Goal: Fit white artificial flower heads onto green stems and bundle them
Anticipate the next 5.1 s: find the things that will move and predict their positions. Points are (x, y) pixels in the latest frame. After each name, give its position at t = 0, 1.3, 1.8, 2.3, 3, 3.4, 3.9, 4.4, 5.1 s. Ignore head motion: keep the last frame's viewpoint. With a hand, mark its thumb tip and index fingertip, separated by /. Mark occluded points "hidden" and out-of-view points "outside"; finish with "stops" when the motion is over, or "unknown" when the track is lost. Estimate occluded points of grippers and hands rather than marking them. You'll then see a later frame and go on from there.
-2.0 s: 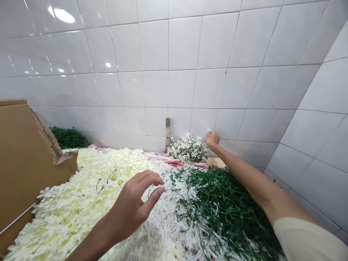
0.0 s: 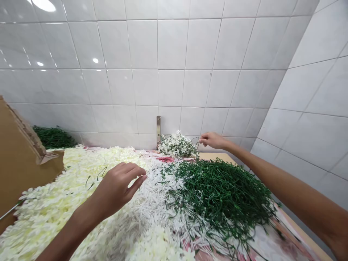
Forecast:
thin green branched stem: (197, 144) (217, 149) (212, 157) (221, 166) (221, 183) (215, 179) (209, 182) (210, 186) (214, 172)
left hand: (143, 177)/(144, 178) (159, 189)/(158, 191) (166, 193)/(166, 191) (211, 190)/(207, 171) (204, 196)/(208, 192) (201, 191)/(206, 187) (195, 188)/(201, 186) (191, 191)/(197, 186) (184, 178)/(189, 162)
right hand: (198, 141)/(199, 142) (222, 148)/(224, 152) (217, 153)/(217, 159) (231, 163)/(231, 172) (212, 201)/(203, 187) (205, 191)/(203, 194) (202, 187)/(202, 187) (201, 189)/(199, 193) (204, 176)/(204, 182)

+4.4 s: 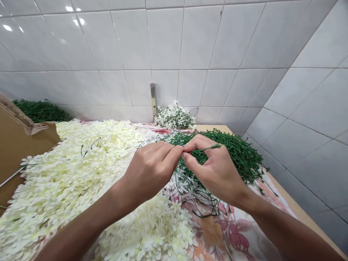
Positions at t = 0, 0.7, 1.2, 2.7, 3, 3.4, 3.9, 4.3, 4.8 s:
thin green branched stem: (196, 150) (202, 135) (189, 140) (182, 147) (177, 145) (176, 146) (179, 142) (176, 141) (178, 144)
left hand: (176, 155)/(183, 150) (172, 144)/(177, 128) (177, 146)/(181, 146) (173, 144)/(174, 145) (170, 141)/(171, 142) (173, 145)/(175, 147) (176, 143)/(178, 142) (175, 142)/(176, 144) (176, 146)/(175, 149)
right hand: (186, 153)/(184, 157) (190, 140)/(190, 146) (181, 144)/(182, 150) (176, 146)/(178, 151) (178, 147)/(187, 129) (177, 145)/(183, 160) (179, 139)/(179, 150) (178, 142)/(179, 152) (179, 145)/(178, 151)

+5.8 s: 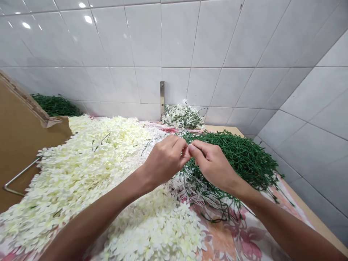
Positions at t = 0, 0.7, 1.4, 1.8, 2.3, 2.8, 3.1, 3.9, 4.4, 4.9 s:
thin green branched stem: (189, 146) (192, 149) (198, 143) (199, 148) (196, 148) (193, 153) (193, 155) (202, 158) (206, 166) (201, 157)
left hand: (188, 147)/(184, 153) (188, 149)/(185, 156) (192, 147)/(196, 146) (192, 150)/(197, 145) (190, 152)/(195, 149) (189, 152)/(186, 161) (188, 152)/(186, 159) (196, 161)/(194, 170) (200, 174)/(196, 184) (195, 159)/(198, 165)
right hand: (190, 146)/(199, 160) (195, 152)/(201, 163) (198, 143)/(202, 161) (199, 143)/(203, 163) (197, 144)/(199, 163) (194, 149)/(206, 167) (196, 156)/(208, 171) (205, 158)/(215, 176) (206, 169)/(216, 190) (206, 156)/(214, 175)

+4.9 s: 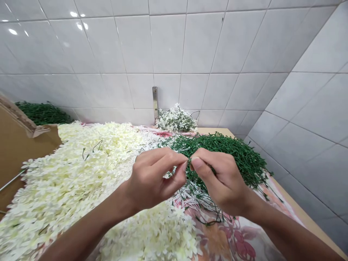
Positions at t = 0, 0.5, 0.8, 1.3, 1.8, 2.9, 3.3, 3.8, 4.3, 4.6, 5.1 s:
thin green branched stem: (189, 161) (188, 157) (187, 154) (190, 151) (189, 155) (184, 154) (184, 158) (181, 168) (181, 153) (187, 149) (190, 152)
left hand: (183, 163)/(186, 168) (184, 158)/(187, 160) (183, 156)/(187, 155) (184, 160)/(188, 158) (182, 161)/(186, 159) (180, 158)/(180, 166) (180, 158)/(180, 162) (181, 160)/(181, 165) (182, 163)/(183, 168) (181, 160)/(183, 165) (182, 163)/(183, 170)
right hand: (193, 159)/(202, 178) (194, 158)/(188, 161) (222, 134)/(216, 158) (191, 151)/(191, 166) (192, 158)/(192, 169) (186, 160)/(185, 156) (191, 162)/(187, 159) (188, 171)/(190, 188) (187, 166)/(173, 146) (187, 157)/(173, 146) (193, 153)/(183, 154)

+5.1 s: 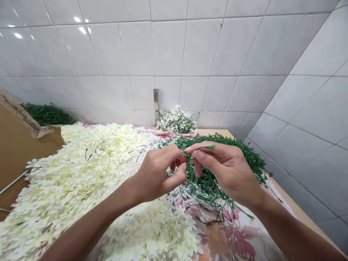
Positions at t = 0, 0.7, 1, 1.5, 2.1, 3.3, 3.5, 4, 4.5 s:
thin green branched stem: (190, 152) (183, 164) (183, 160) (187, 154) (182, 157) (178, 162) (178, 166) (180, 163) (189, 171)
left hand: (182, 162)/(183, 169) (182, 164)/(182, 167) (179, 159)/(180, 165) (182, 158)/(188, 156) (179, 155)/(180, 157) (177, 160)/(176, 162) (177, 159)/(177, 162) (179, 161)/(176, 166) (183, 172)/(182, 178)
right hand: (193, 153)/(184, 153) (188, 165)/(186, 168) (187, 164)/(181, 163) (190, 158)/(190, 164) (185, 175)/(184, 165) (183, 167)/(184, 175) (185, 190)/(176, 198) (200, 175)/(173, 155) (193, 158)/(174, 163)

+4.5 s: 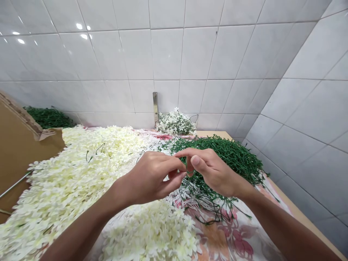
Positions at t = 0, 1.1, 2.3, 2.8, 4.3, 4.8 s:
thin green branched stem: (186, 170) hidden (180, 169) (183, 173) (173, 154) (182, 148)
left hand: (181, 172)/(180, 177) (181, 169)/(181, 175) (178, 162)/(177, 167) (178, 166)/(179, 173) (171, 148)/(170, 151) (182, 156)/(182, 156)
right hand: (190, 158)/(173, 163) (209, 211)/(172, 177) (180, 200)/(178, 201) (189, 181)/(172, 169) (204, 149)/(210, 136) (182, 147)/(177, 161)

